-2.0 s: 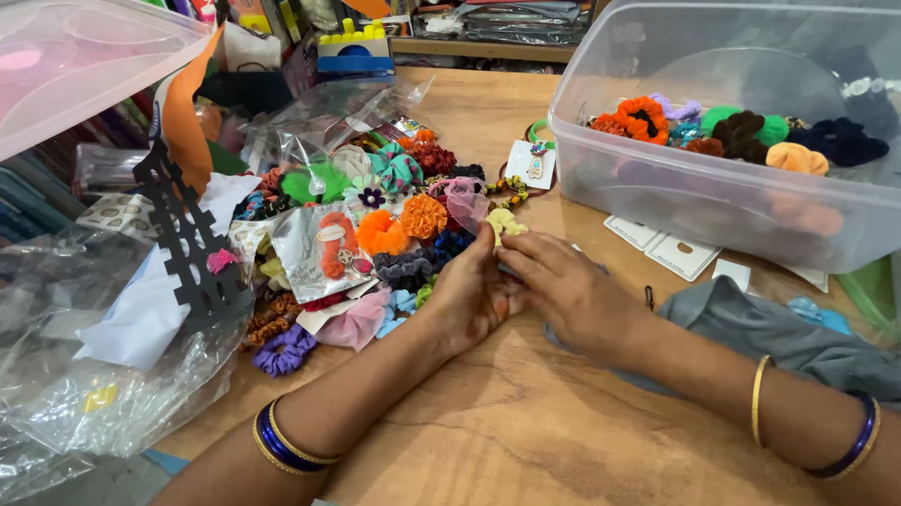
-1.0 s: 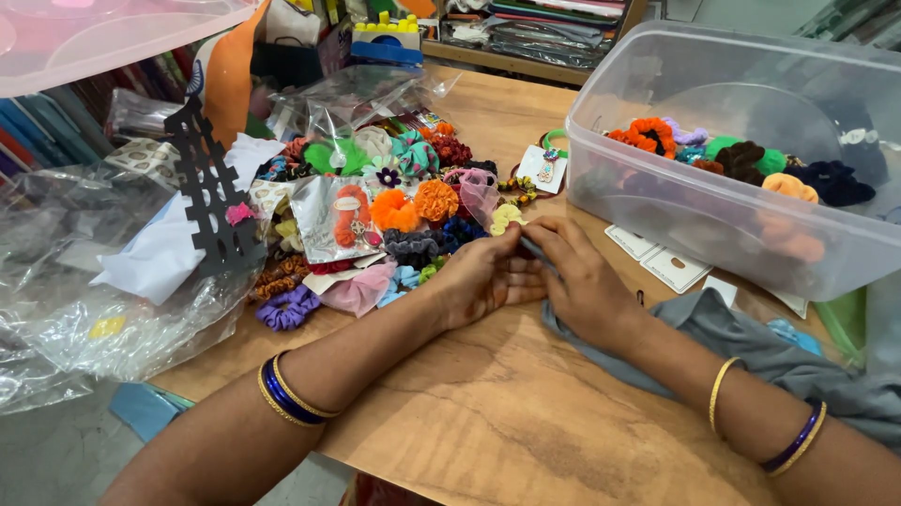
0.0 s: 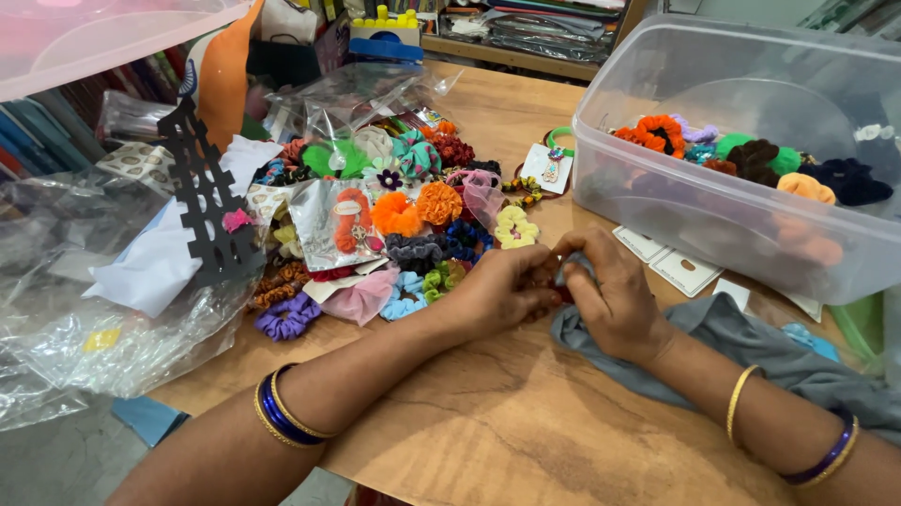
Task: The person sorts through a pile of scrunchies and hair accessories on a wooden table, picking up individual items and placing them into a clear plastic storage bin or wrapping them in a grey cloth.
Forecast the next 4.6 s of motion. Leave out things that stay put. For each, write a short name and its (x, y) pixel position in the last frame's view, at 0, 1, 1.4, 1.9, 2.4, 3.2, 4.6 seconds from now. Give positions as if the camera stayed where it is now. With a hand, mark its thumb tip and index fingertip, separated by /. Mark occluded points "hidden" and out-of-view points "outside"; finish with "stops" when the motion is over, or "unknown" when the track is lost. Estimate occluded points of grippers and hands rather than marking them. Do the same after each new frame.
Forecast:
grey cloth: (732, 344) (675, 350) (749, 338) (687, 358) (673, 356) (736, 352) (612, 331)
maroon velvet scrunchie: (558, 285) (596, 178) (752, 123) (667, 145) stops
pale yellow scrunchie: (515, 228) (515, 228) (515, 228) (515, 221) (547, 205) (568, 287) (573, 272)
left hand: (559, 300)/(556, 286) (511, 213)/(508, 181) (510, 229)/(511, 202) (524, 260)/(528, 254) (517, 216)/(517, 206) (555, 264)/(584, 262) (568, 286)/(552, 252)
right hand: (573, 264)/(564, 248) (612, 205)/(623, 180) (797, 127)/(836, 92) (607, 283)/(604, 224) (609, 235)/(600, 194) (571, 263)/(578, 269) (582, 270)/(565, 249)

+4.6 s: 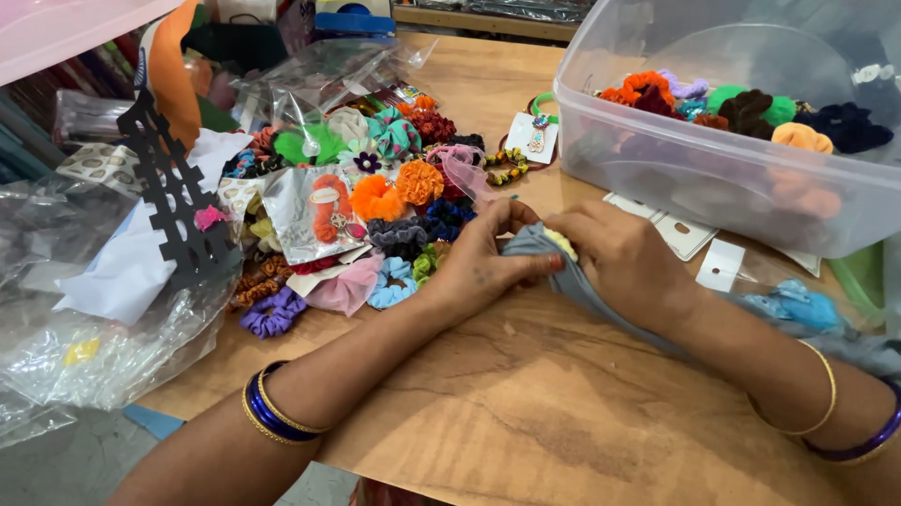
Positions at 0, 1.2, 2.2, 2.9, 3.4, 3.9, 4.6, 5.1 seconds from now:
grey cloth: (605, 302) (652, 312) (622, 332) (610, 350) (600, 339) (591, 341) (648, 341) (643, 346)
pale yellow scrunchie: (560, 245) (594, 223) (559, 252) (551, 271) (546, 267) (549, 259) (784, 44) (689, 106)
left hand: (558, 259)/(540, 226) (554, 271)/(542, 251) (541, 237)/(532, 222) (540, 222)/(541, 266) (547, 231)/(560, 233) (557, 263)/(561, 236) (557, 241)/(534, 237) (553, 263)/(543, 237)
right hand: (571, 243)/(552, 222) (587, 190)/(595, 187) (559, 234)/(553, 213) (552, 234)/(567, 222) (553, 239)/(557, 223) (550, 240)/(561, 225) (802, 101)/(808, 64) (607, 236)/(600, 186)

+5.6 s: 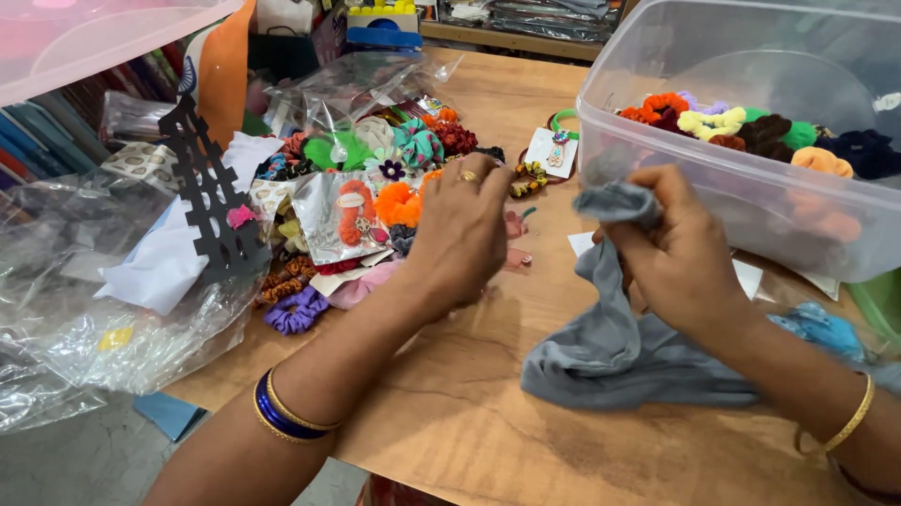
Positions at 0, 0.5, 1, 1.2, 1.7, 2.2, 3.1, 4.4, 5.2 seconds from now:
grey cloth: (633, 358) (637, 378) (631, 357) (619, 341) (632, 356) (638, 362) (645, 369) stops
navy blue scrunchie: (489, 222) (509, 216) (528, 211) (547, 238) (568, 266) (575, 261) (563, 255) (561, 260) (549, 244)
left hand: (502, 211)/(511, 172) (477, 246)/(478, 228) (521, 198)/(514, 206) (525, 215)/(532, 226) (525, 214)/(549, 224) (561, 251)/(568, 237) (539, 257)/(549, 243) (553, 256)/(545, 249) (540, 235)/(535, 227)
right hand: (611, 227)/(617, 197) (566, 341)/(538, 271) (621, 237)/(597, 204) (600, 241)/(596, 187) (584, 273)/(569, 232) (567, 263)/(580, 247) (559, 259)/(573, 258) (578, 241)/(577, 246) (570, 254)/(585, 217)

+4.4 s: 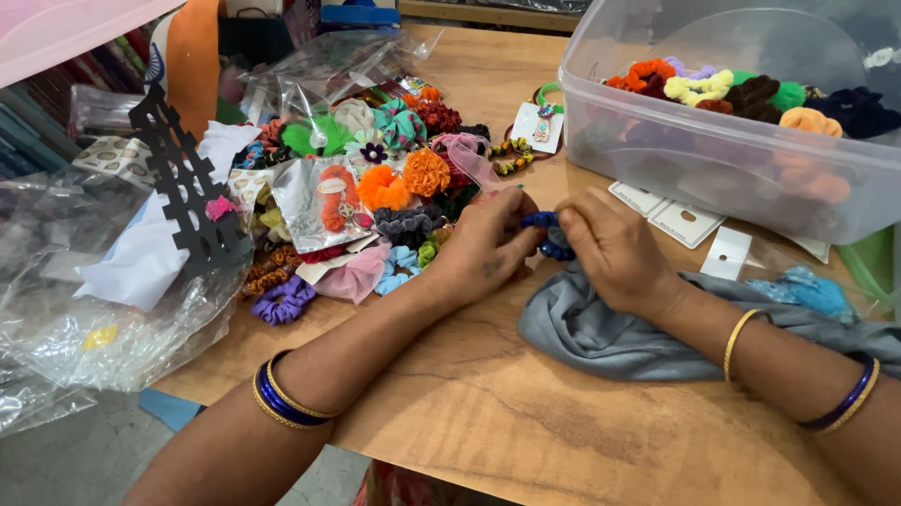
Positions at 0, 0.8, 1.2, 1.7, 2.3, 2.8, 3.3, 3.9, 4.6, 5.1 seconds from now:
grey cloth: (641, 337) (641, 339) (641, 337) (635, 331) (713, 301) (658, 350) (764, 306) (747, 306) (741, 311) (661, 315)
navy blue scrunchie: (549, 235) (536, 218) (533, 202) (564, 187) (659, 144) (750, 102) stops
orange ruffled scrunchie: (425, 171) (425, 171) (425, 171) (425, 171) (468, 173) (509, 174) (528, 208) (549, 248) (538, 220) (543, 231)
left hand: (541, 230)/(532, 223) (527, 210)/(521, 202) (520, 197)/(514, 188) (523, 199)/(526, 176) (445, 183)/(441, 144) (503, 165)/(510, 152) (534, 223)/(541, 226) (544, 245)/(554, 215) (533, 223)/(530, 204) (536, 234)/(531, 218)
right hand: (566, 214)/(565, 219) (557, 226)/(571, 188) (550, 240)/(577, 231) (587, 202)/(602, 188) (775, 79)/(803, 41) (642, 340)/(588, 292) (542, 267)/(533, 206) (574, 226)/(566, 202) (555, 234)/(557, 213) (560, 237)/(547, 204)

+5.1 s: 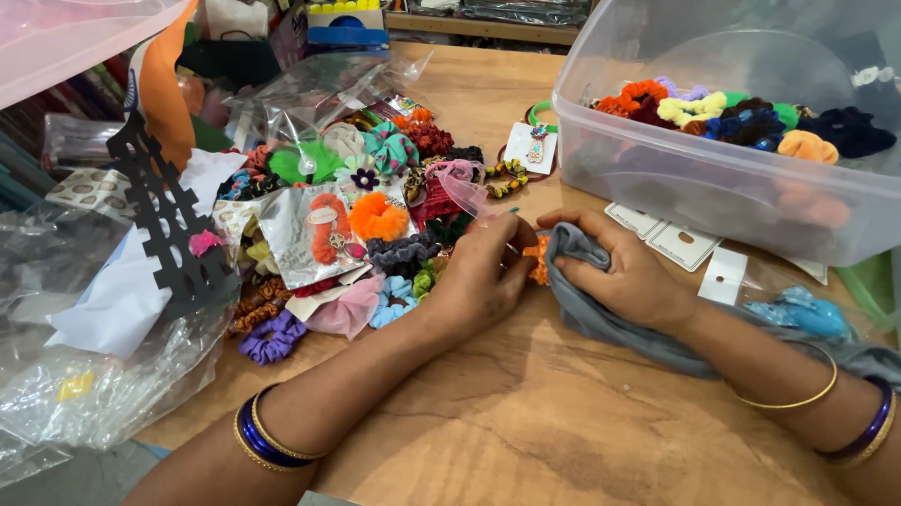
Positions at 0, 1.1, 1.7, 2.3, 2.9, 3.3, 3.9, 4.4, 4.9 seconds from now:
grey cloth: (662, 342) (653, 353) (748, 305) (631, 313) (652, 349) (657, 358) (660, 359) (673, 355) (778, 296)
orange ruffled scrunchie: (539, 260) (548, 245) (737, 141) stops
bright orange fluffy scrunchie: (379, 218) (379, 218) (437, 211) (485, 205) (587, 308) (563, 298) (553, 298) (560, 263) (783, 47)
dark grey velvet scrunchie: (401, 253) (401, 253) (401, 253) (401, 253) (401, 253) (401, 253) (401, 253) (401, 253) (449, 262)
left hand: (531, 260)/(526, 244) (529, 247)/(522, 236) (433, 243)/(395, 200) (473, 175)/(464, 182) (518, 235)/(522, 239) (549, 282)/(535, 285) (548, 289)/(541, 265) (539, 261)/(524, 244) (451, 221)/(443, 205)
right hand: (556, 262)/(542, 229) (570, 254)/(575, 225) (746, 134)/(806, 72) (589, 232)/(594, 196) (566, 257)/(568, 255) (568, 279)/(542, 236) (549, 264)/(548, 243) (561, 250)/(559, 227) (790, 106)/(833, 35)

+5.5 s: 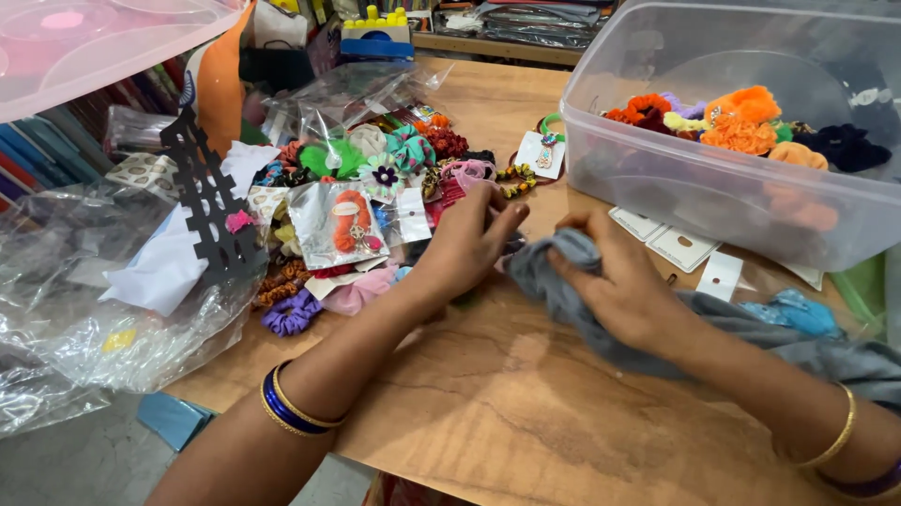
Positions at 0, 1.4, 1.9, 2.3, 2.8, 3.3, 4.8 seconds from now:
grey cloth: (704, 330) (716, 331) (722, 327) (724, 325) (735, 325) (732, 325) (721, 319)
dark grey velvet scrunchie: (515, 261) (562, 276) (562, 290) (531, 268) (562, 262) (522, 266) hidden
left hand: (523, 210)/(506, 210) (549, 257)/(544, 239) (546, 260)/(544, 239) (525, 230)/(521, 209) (526, 211)/(564, 216) (525, 216)/(560, 220) (538, 217)/(561, 180)
right hand: (550, 252)/(564, 224) (562, 262)/(555, 229) (561, 265)/(559, 251) (547, 270)/(548, 229) (561, 245)/(580, 233) (559, 299)/(534, 279) (565, 293)/(568, 230)

